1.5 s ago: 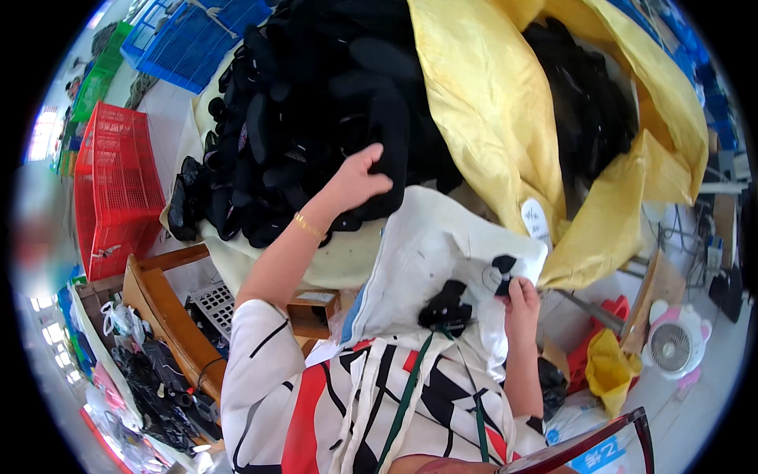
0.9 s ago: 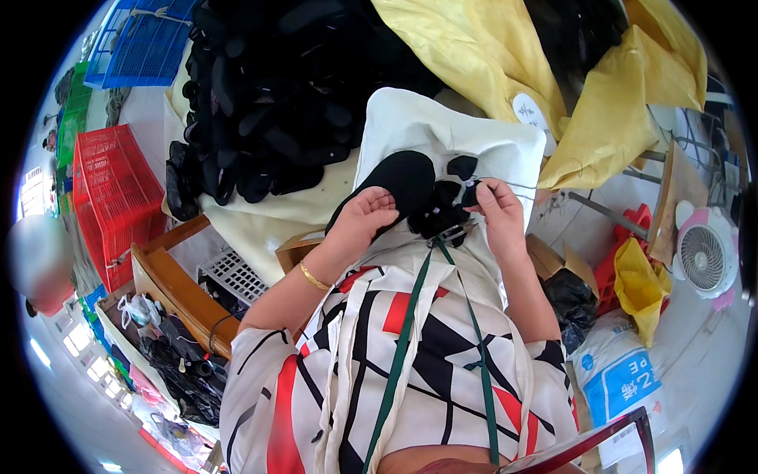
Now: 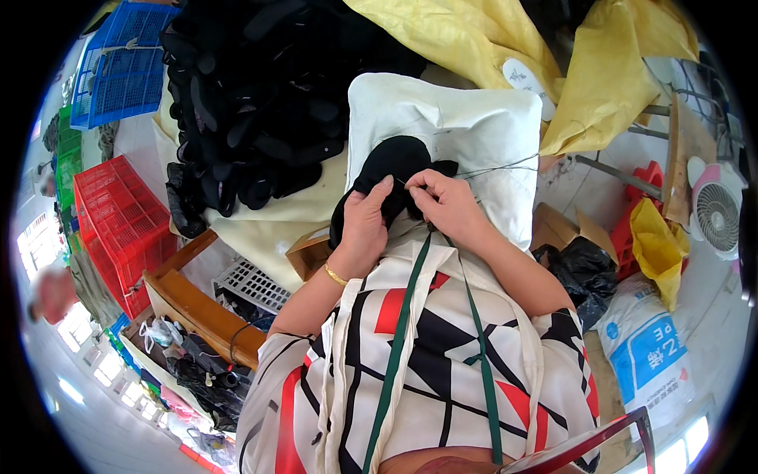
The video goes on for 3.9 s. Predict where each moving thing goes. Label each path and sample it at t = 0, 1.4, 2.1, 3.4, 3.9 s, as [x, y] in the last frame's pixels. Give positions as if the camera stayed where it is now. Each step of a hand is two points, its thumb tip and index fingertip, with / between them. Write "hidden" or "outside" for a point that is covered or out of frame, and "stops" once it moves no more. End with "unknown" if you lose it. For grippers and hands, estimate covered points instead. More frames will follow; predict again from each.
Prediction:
black cloth shoe: [385, 175] [385, 178] [370, 191] [446, 168] [448, 168]
needle with black thread: [405, 184] [404, 184] [414, 162] [655, 241] [501, 187]
left hand: [389, 180]/[391, 165] [387, 179]/[390, 179] [409, 190]/[416, 186] [438, 195]/[431, 189] [420, 181]/[429, 179]
right hand: [414, 192]/[412, 190] [410, 192]/[411, 184] [415, 158]/[418, 156] [656, 237]/[653, 237] [501, 192]/[498, 184]

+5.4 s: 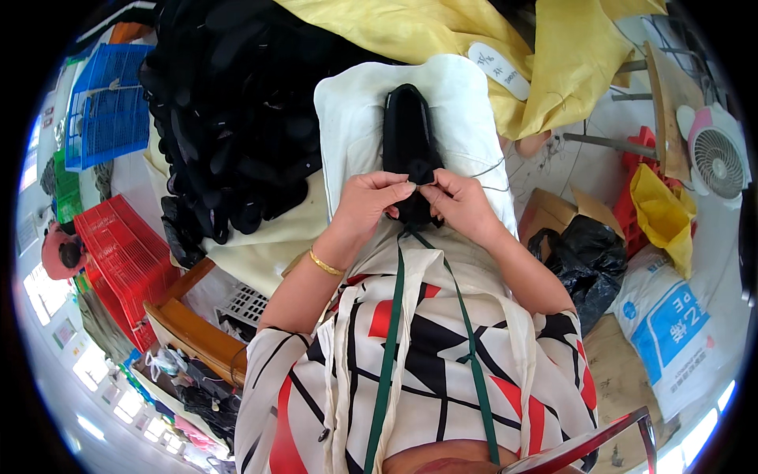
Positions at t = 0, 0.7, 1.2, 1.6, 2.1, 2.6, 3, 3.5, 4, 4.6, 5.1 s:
needle with black thread: [419, 186] [414, 175] [419, 181] [599, 164] [643, 173] [424, 183] [422, 184] [421, 187] [416, 186] [412, 151] [690, 105]
small black fabric bow: [418, 173] [422, 174] [411, 192] [415, 203] [419, 202] [422, 202] [421, 202] [418, 202] stops
left hand: [408, 185]/[409, 180] [417, 190]/[418, 184] [416, 194]/[416, 185] [414, 208]/[415, 196] [415, 204]/[418, 194] [410, 209]/[415, 197] [409, 209]/[412, 197] [409, 211]/[409, 200] [410, 211]/[410, 200] [410, 209]/[409, 198] [412, 202]/[413, 193]
right hand: [424, 190]/[425, 194] [418, 177]/[418, 165] [416, 191]/[420, 187] [630, 157]/[622, 157] [662, 170]/[661, 164] [440, 186]/[434, 180] [436, 187]/[429, 181] [430, 188]/[425, 183] [426, 189]/[423, 182] [419, 141]/[420, 151] [703, 88]/[699, 84]

